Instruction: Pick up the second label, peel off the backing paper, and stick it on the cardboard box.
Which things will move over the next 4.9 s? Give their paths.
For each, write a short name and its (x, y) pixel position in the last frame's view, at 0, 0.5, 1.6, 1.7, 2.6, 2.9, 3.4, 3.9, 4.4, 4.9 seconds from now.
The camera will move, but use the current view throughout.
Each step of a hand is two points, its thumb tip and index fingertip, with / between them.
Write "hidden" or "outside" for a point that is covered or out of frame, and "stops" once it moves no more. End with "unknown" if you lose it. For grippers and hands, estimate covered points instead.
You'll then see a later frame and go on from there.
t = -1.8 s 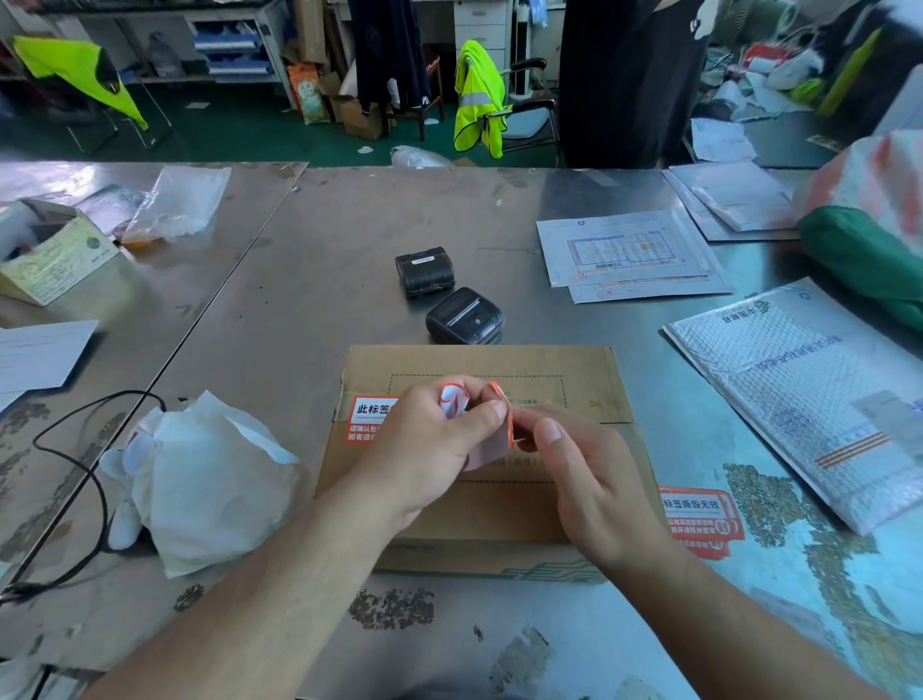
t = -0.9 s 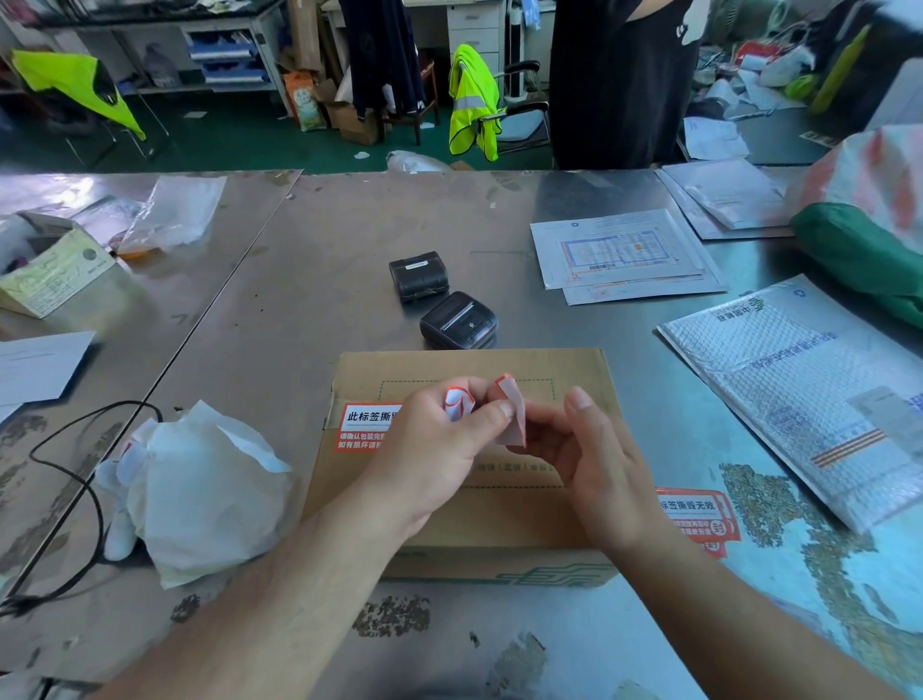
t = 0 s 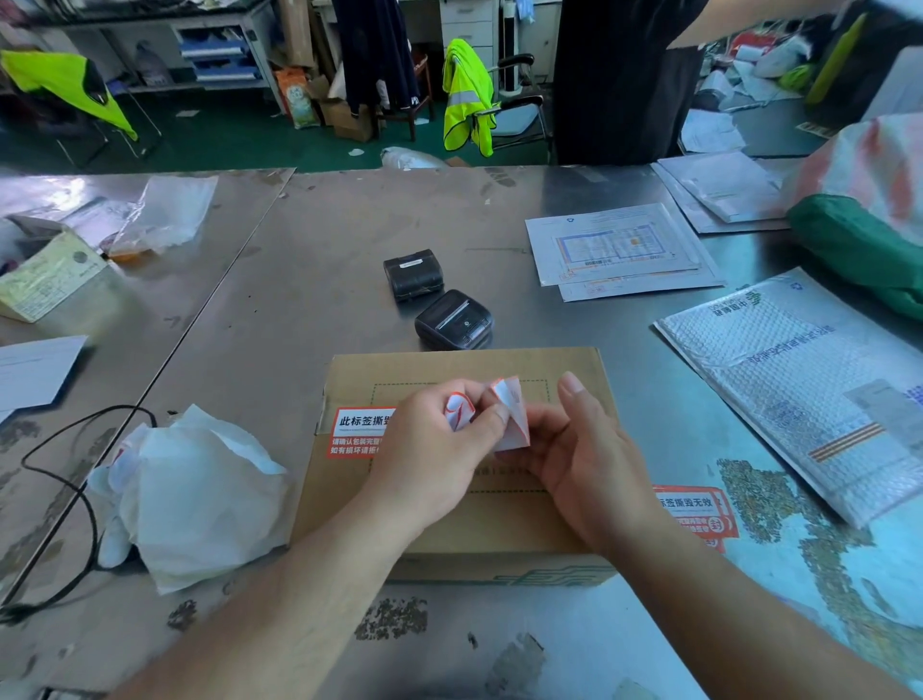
red and white seal label: (509, 413) (527, 432) (510, 442) (510, 441) (510, 416) (513, 420) (512, 425) (516, 421) (467, 365) (479, 370)
crumpled white backing paper: (459, 410) (477, 425) (450, 424) (446, 421) (335, 390) (342, 398) (445, 453) (439, 438) (389, 409) (398, 415)
left hand: (505, 406)/(500, 424) (517, 421)/(514, 444) (510, 399)/(503, 414) (499, 410)/(499, 420) (382, 376)/(370, 366) (368, 377)/(388, 362) (504, 469)/(478, 429) (471, 428)/(470, 432) (455, 378)/(441, 388) (465, 386)/(456, 401)
right hand: (555, 380)/(489, 416) (529, 383)/(478, 412) (522, 412)/(502, 442) (523, 415)/(507, 443) (541, 399)/(537, 410) (541, 401)/(531, 404) (535, 410)/(533, 403) (531, 396)/(523, 399) (530, 386)/(510, 410) (503, 415)/(500, 431)

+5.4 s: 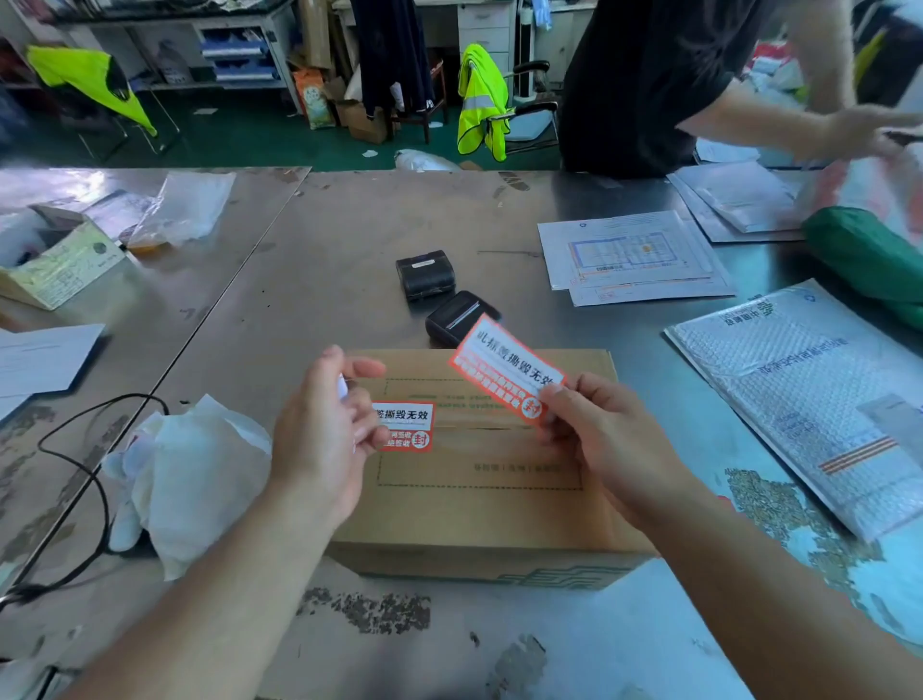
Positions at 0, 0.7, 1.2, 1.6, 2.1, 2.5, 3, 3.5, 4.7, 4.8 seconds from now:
red and white seal label: (508, 369) (481, 428) (484, 441) (476, 433) stops
crumpled white backing paper: (342, 387) (381, 402) (396, 423) (397, 412) (412, 403) (416, 403) (416, 403) (412, 402) stops
left hand: (339, 352)/(380, 372) (434, 389)/(431, 414) (447, 427)/(427, 454) (446, 417)/(424, 442) (447, 410)/(404, 423) (446, 408)/(409, 424) (447, 408)/(410, 426) (447, 411)/(406, 424) (446, 445)/(394, 428) (444, 453)/(396, 428)
right hand: (543, 387)/(544, 413) (523, 418)/(547, 447) (517, 435)/(542, 461) (502, 420)/(530, 447) (500, 410)/(529, 442) (500, 410)/(530, 441) (499, 408)/(528, 439) (501, 415)/(531, 432) (498, 454)/(552, 438) (497, 469)/(552, 443)

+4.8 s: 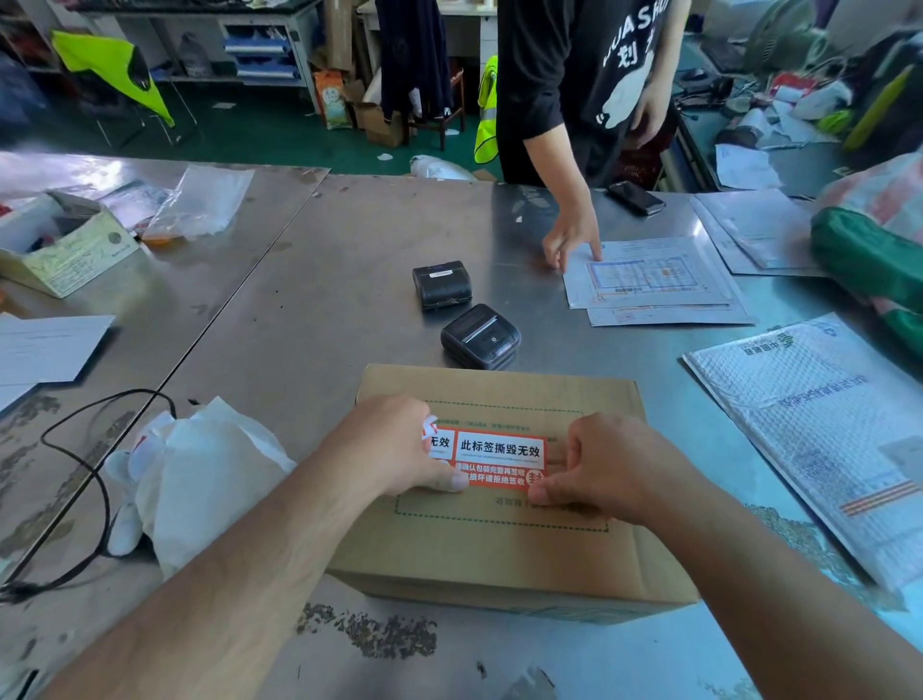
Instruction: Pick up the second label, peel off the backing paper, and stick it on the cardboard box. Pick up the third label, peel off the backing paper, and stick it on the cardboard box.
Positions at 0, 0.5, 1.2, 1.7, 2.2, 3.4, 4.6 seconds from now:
crumpled white backing paper: (430, 427) (431, 418) (431, 418) (433, 430) (445, 418) hidden (600, 452)
left hand: (466, 477)/(418, 448) (457, 406)/(414, 437) (462, 414)/(408, 436) (477, 483)/(420, 445) (483, 420)/(433, 433) (627, 428)/(634, 442) (637, 440)/(630, 450)
right hand: (522, 498)/(579, 474) (537, 422)/(582, 463) (530, 428)/(581, 460) (523, 492)/(579, 475) (592, 457)/(646, 474) (691, 541)/(753, 551) (739, 557)/(745, 572)

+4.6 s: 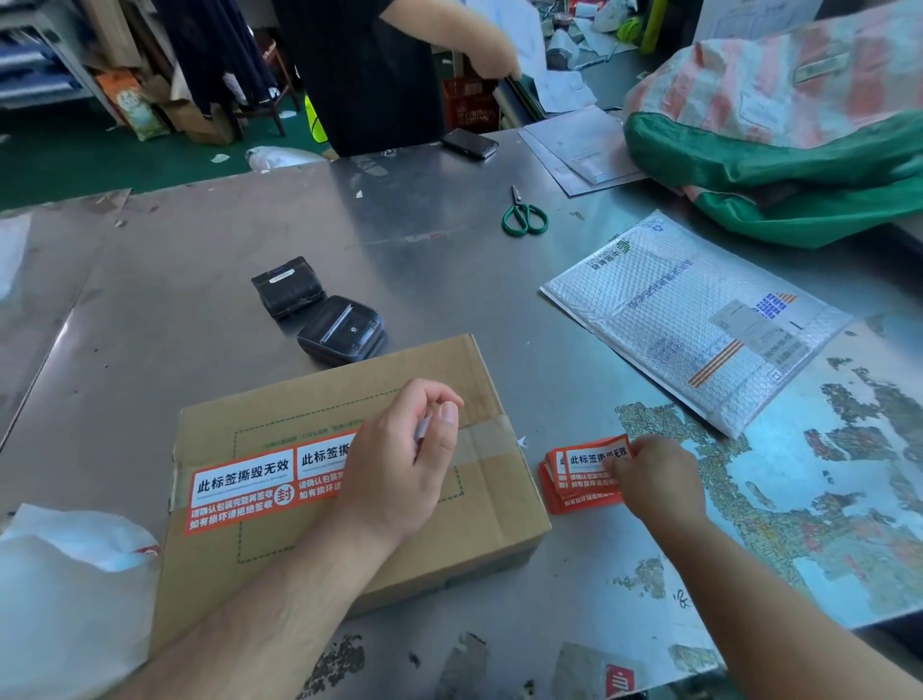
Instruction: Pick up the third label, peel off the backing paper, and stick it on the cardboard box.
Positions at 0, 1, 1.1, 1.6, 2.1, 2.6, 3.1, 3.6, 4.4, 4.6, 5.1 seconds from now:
red and white seal label: (591, 465) (597, 467) (603, 456) (552, 364) (398, 417) (354, 437) (356, 441) (342, 443) (333, 451) stops
crumpled white backing paper: (424, 424) (421, 433) (423, 431) (367, 412) (285, 432) (232, 464) (244, 470) (247, 470) (258, 461) (253, 466) (251, 470)
left hand: (452, 401)/(458, 410) (484, 432)/(452, 426) (469, 419)/(450, 415) (405, 379)/(426, 379) (352, 408)/(343, 426) (296, 428)/(299, 464) (299, 439)/(302, 474) (298, 435)/(310, 465) (316, 434)/(318, 456) (314, 440)/(318, 463) (304, 448)/(332, 458)
right hand: (613, 459)/(621, 470) (616, 455)/(628, 469) (612, 445)/(620, 461) (577, 344)/(564, 369) (416, 392)/(411, 418) (382, 395)/(376, 430) (389, 417)/(404, 378) (377, 442)/(368, 420) (373, 460)/(343, 443) stops

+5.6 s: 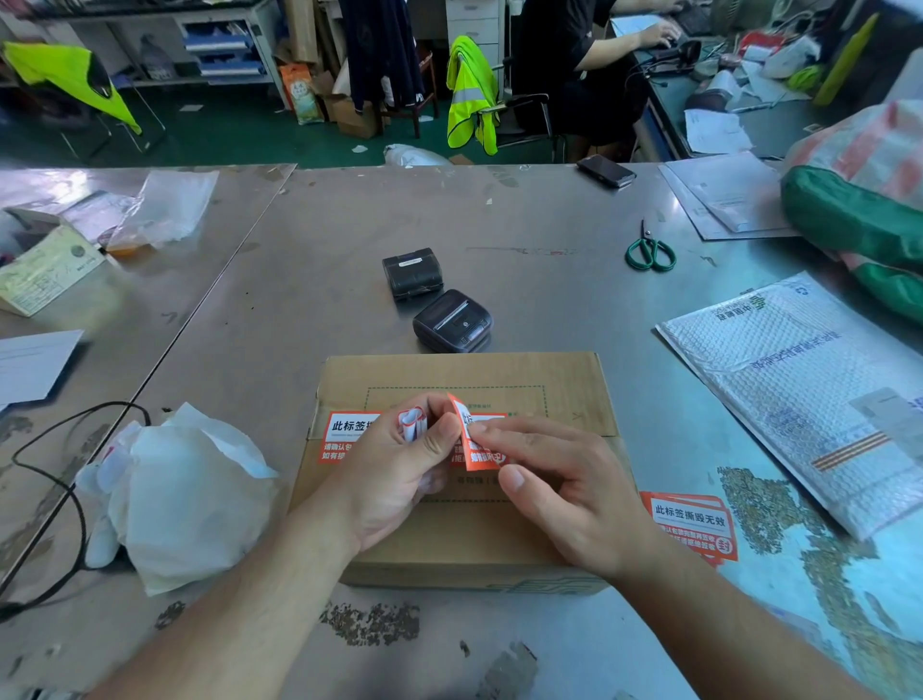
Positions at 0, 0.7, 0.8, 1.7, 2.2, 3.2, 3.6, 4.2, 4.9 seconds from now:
red and white seal label: (467, 433) (465, 435) (466, 436) (483, 429) (491, 434) (505, 432) (497, 440) (501, 437) (503, 422)
crumpled white backing paper: (411, 423) (404, 422) (405, 424) (419, 425) (440, 427) (451, 425) (451, 426) (451, 421) (458, 406)
left hand: (466, 423)/(464, 431) (454, 432)/(455, 438) (455, 434)/(457, 437) (474, 427)/(474, 433) (485, 426)/(492, 447) (496, 420)/(499, 443) (495, 425)/(502, 452) (497, 419)/(504, 439) (500, 416)/(500, 432)
right hand: (506, 456)/(476, 428) (508, 447)/(474, 431) (508, 447)/(474, 431) (529, 428)/(480, 421) (537, 422)/(482, 429) (553, 422)/(492, 403) (540, 425)/(488, 436) (545, 425)/(485, 416) (559, 422)/(501, 404)

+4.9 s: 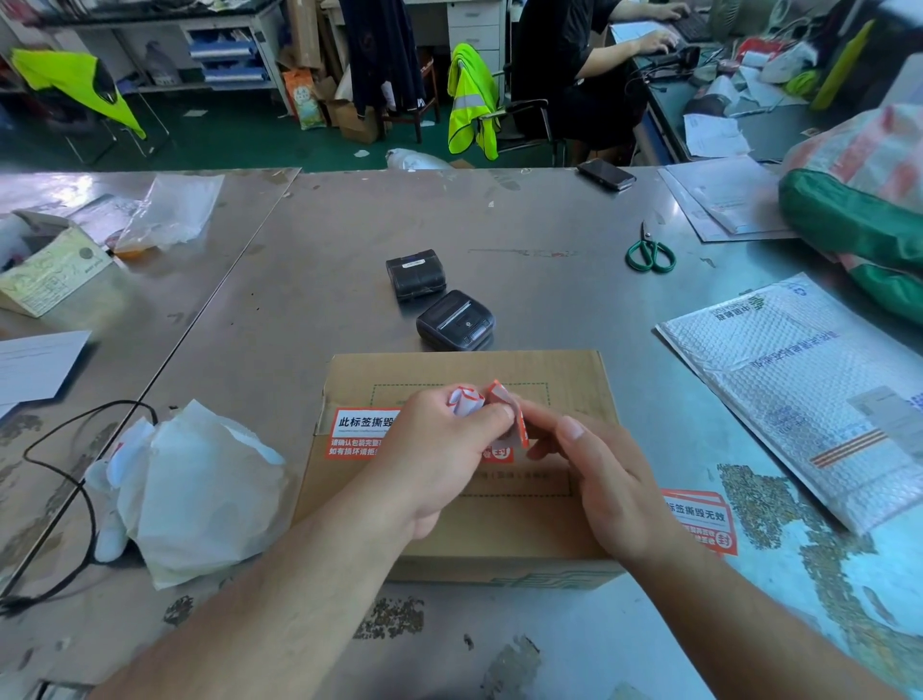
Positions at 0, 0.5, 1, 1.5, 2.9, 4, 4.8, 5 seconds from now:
red and white seal label: (508, 414) (518, 410) (519, 409) (526, 407) (530, 398) (547, 412) (481, 358) (494, 362)
crumpled white backing paper: (463, 400) (494, 426) (500, 425) (500, 425) (415, 387) (477, 441) (405, 402) (413, 405)
left hand: (504, 410)/(504, 426) (540, 422)/(522, 445) (551, 419)/(528, 447) (538, 426)/(528, 449) (415, 383)/(421, 374) (548, 455)/(513, 419) (471, 376)/(472, 386) (483, 384)/(484, 392)
right hand: (562, 414)/(506, 397) (571, 386)/(516, 422) (544, 406)/(532, 436) (552, 394)/(537, 427) (581, 380)/(576, 409) (585, 390)/(561, 383) (524, 391)/(517, 422) (535, 386)/(533, 418)

